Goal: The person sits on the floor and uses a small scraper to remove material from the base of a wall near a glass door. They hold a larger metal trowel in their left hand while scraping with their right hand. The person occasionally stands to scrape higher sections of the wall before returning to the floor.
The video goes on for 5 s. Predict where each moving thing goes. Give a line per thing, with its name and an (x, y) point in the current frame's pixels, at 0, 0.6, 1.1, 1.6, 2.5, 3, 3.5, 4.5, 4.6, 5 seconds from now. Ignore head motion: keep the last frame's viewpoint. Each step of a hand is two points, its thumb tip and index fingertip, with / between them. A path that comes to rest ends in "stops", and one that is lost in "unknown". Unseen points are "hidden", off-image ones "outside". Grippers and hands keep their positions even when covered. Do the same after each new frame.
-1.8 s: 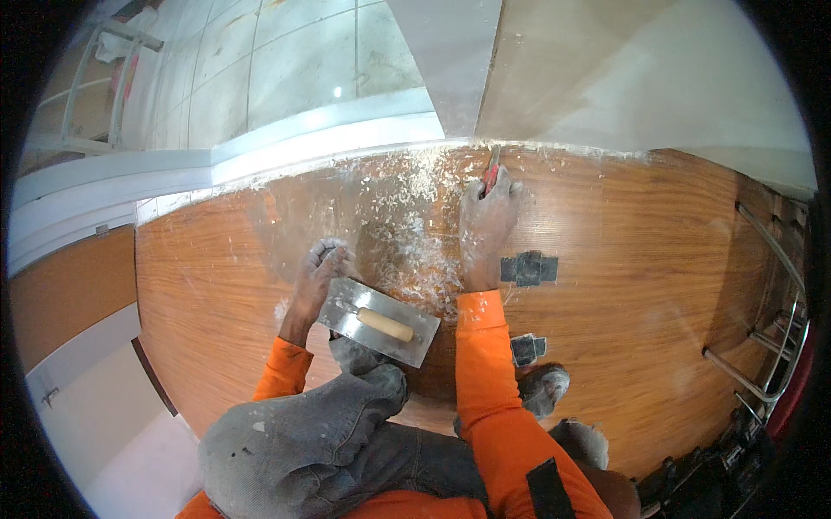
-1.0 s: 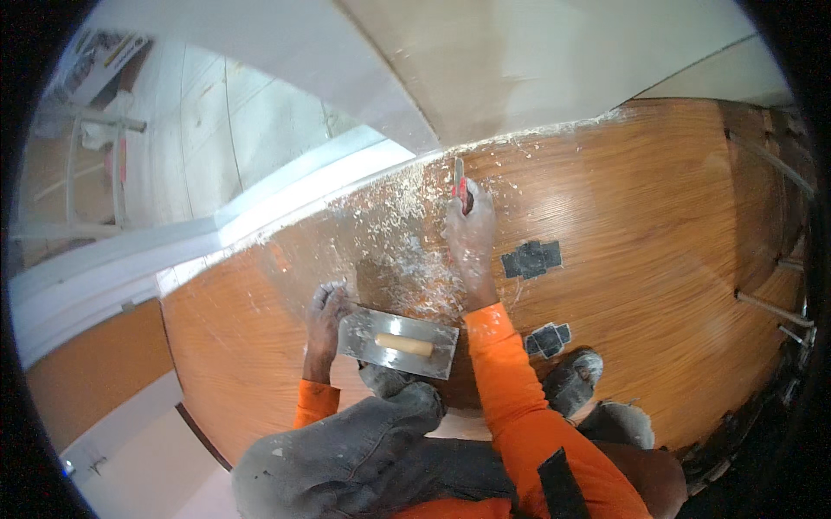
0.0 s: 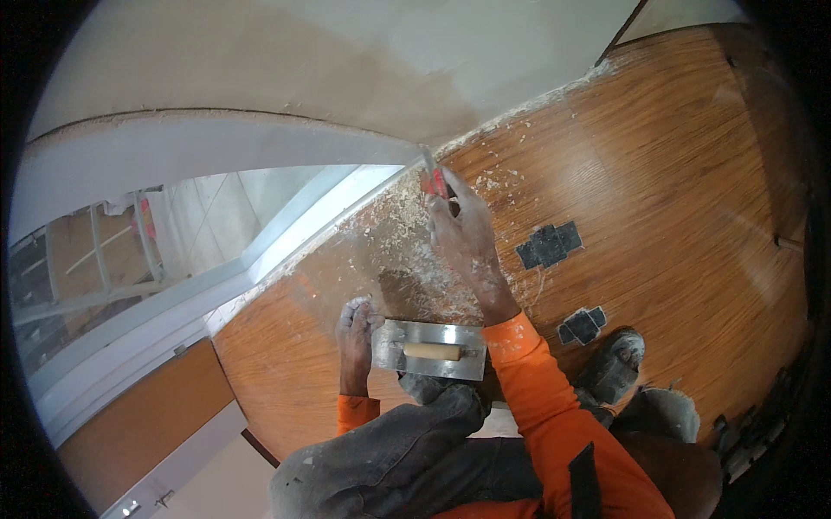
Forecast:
right hand: (436, 200)/(435, 182) (430, 196)/(427, 189) (424, 190)/(421, 193) (429, 192)/(423, 190) (435, 185)/(432, 188) (436, 186)/(434, 187) (439, 187)/(435, 187) (443, 185)/(438, 188) (444, 185)/(440, 189) (438, 183)/(435, 192)

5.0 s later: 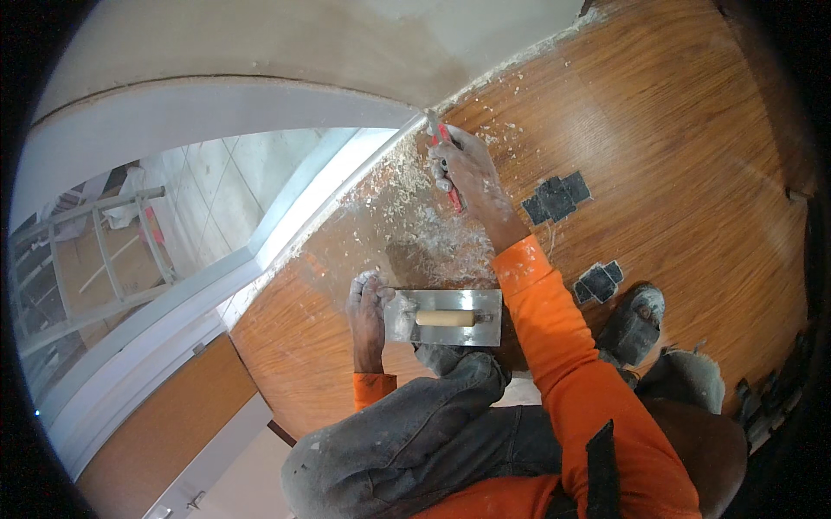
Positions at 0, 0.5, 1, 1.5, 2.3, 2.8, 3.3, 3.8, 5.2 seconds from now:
red utility knife scraper: (441, 143) (438, 150) (435, 145) (431, 144) (430, 150) (436, 153) (430, 150) (423, 150) (424, 271)
right hand: (435, 145)/(434, 154) (431, 150)/(429, 147) (427, 142)/(427, 152) (425, 145)/(424, 152) (426, 150)/(419, 147) (428, 154)/(422, 153) (425, 152)/(421, 150) (421, 150)/(416, 150) (429, 279)/(419, 269)

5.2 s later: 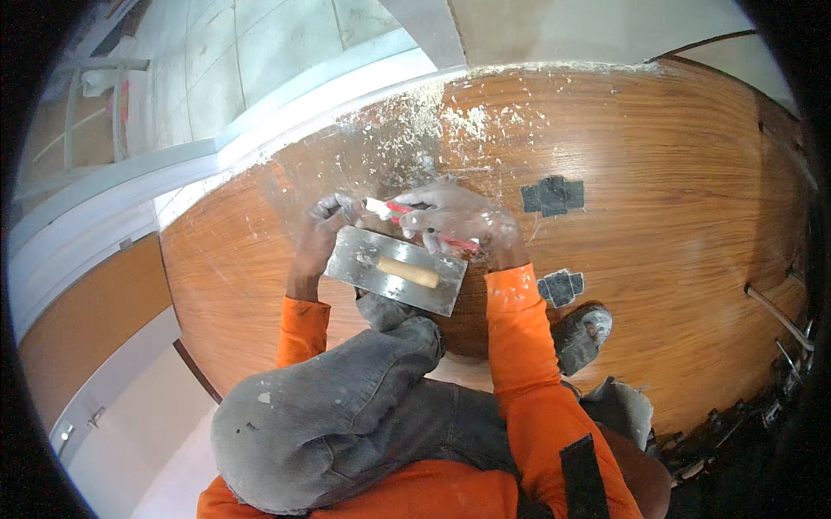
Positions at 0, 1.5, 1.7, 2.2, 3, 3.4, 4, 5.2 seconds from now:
red utility knife scraper: (408, 215) (471, 104) (472, 106) (472, 105) (476, 109) (479, 110) (478, 110) (470, 102)
left hand: (353, 204)/(356, 206) (340, 205)/(334, 187) (341, 205)/(334, 188) (339, 207)/(332, 190) (336, 207)/(332, 191) (335, 209)/(329, 194) (339, 207)/(332, 191) (332, 211)/(325, 195)
right hand: (412, 224)/(401, 212) (471, 96)/(462, 105) (472, 97)/(463, 103) (472, 98)/(464, 102) (475, 102)/(467, 107) (477, 103)/(468, 108) (475, 101)/(465, 102) (469, 95)/(459, 96)

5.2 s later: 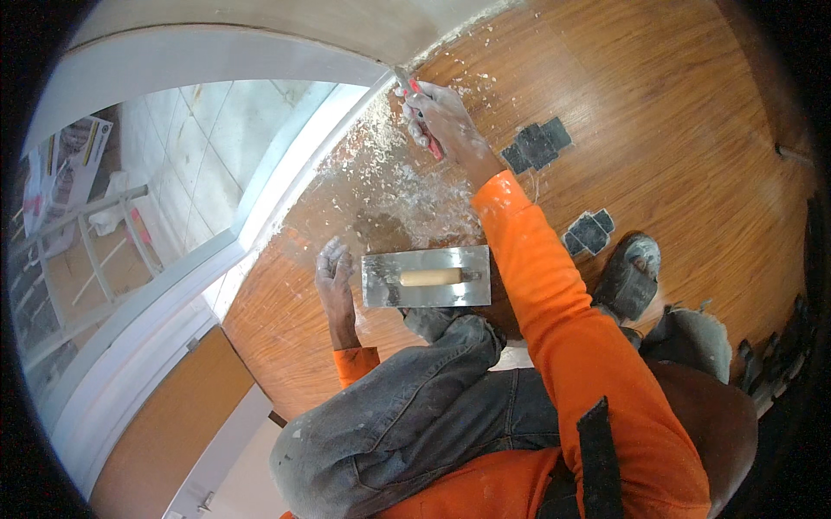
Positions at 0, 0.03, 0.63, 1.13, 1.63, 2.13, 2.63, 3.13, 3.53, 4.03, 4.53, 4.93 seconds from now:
red utility knife scraper: (415, 100) (416, 99) (424, 103) (418, 98) (421, 97) (418, 95) (417, 94) (418, 95) (397, 217) (405, 227) (423, 106) (416, 102)
left hand: (346, 251)/(338, 239) (346, 251)/(337, 240) (345, 252)/(335, 239) (345, 251)/(336, 239) (344, 252)/(336, 239) (345, 250)/(337, 238) (346, 251)/(337, 238) (346, 249)/(338, 237) (341, 233)/(346, 216) (346, 244)/(353, 247) (362, 231)/(345, 212) (350, 233)/(342, 218)
right hand: (410, 95)/(403, 100) (409, 96)/(402, 99) (416, 94)/(411, 103) (411, 94)/(406, 98) (411, 90)/(410, 103) (409, 90)/(409, 104) (407, 91)/(407, 105) (409, 88)/(407, 102) (392, 222)/(383, 219) (411, 225)/(400, 231) (414, 98)/(413, 114) (409, 93)/(415, 108)

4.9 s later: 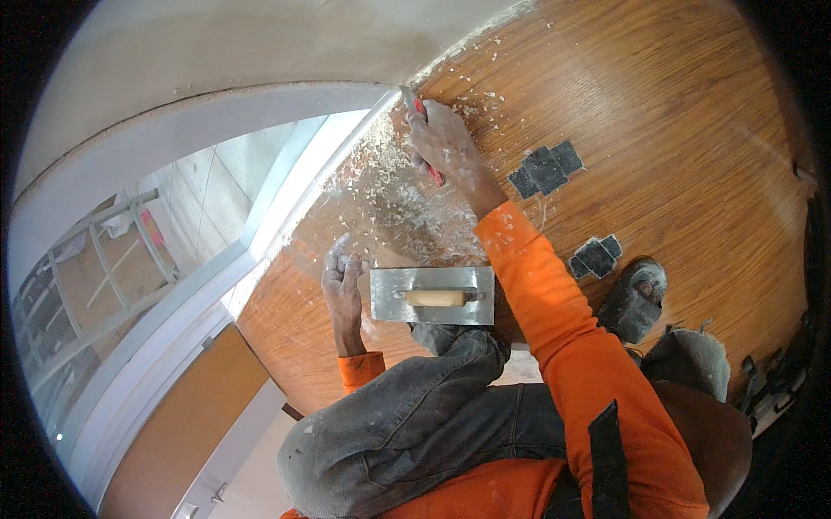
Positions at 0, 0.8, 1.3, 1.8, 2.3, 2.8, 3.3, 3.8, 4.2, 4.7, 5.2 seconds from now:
red utility knife scraper: (418, 119) (415, 118) (389, 251) (373, 157) (285, 90) (241, 107) (379, 99) (419, 99) (421, 91) (416, 92) (411, 91)
left hand: (356, 253)/(348, 237) (352, 256)/(348, 239) (355, 249)/(360, 246) (331, 259)/(310, 238) (345, 273)/(331, 250) (344, 274)/(331, 251) (346, 272)/(333, 249) (343, 270)/(333, 248) (340, 272)/(331, 251) (337, 276)/(329, 255) (334, 278)/(325, 258)
right hand: (410, 111)/(417, 125) (408, 115)/(411, 129) (379, 262)/(389, 261) (373, 167)/(364, 139) (296, 126)/(288, 71) (262, 136)/(245, 88) (384, 112)/(385, 91) (431, 115)/(435, 103) (435, 108)/(438, 99) (438, 110)/(442, 105) (428, 107)/(434, 105)

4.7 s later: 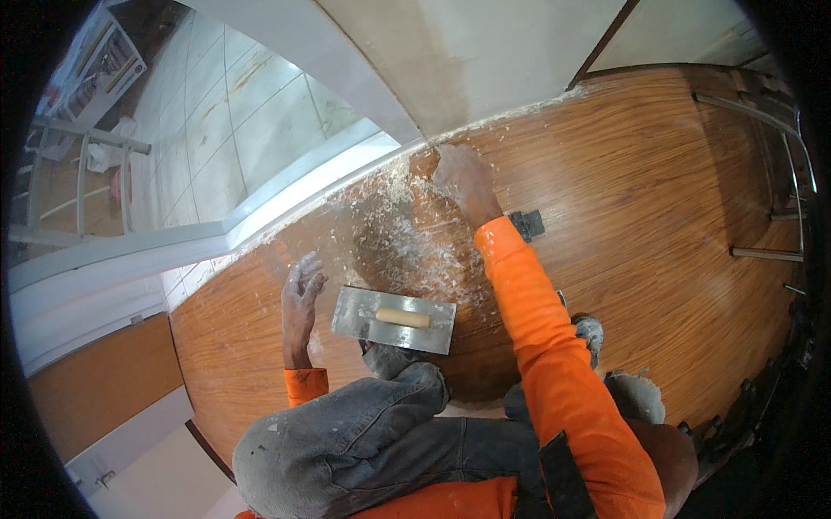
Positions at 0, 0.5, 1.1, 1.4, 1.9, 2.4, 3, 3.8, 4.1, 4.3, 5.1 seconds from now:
red utility knife scraper: (435, 148) (432, 146) (431, 149) (433, 151) (425, 148) (425, 151) (425, 142) (430, 173) (441, 178) (444, 179) (437, 174)
right hand: (447, 167)/(450, 166) (441, 162)/(444, 163) (436, 166)/(437, 163) (440, 168)/(442, 164) (429, 164)/(430, 163) (429, 169)/(432, 167) (422, 161)/(430, 161) (435, 157)/(429, 158) (439, 154)/(427, 154) (443, 156)/(429, 158) (445, 157)/(429, 158)

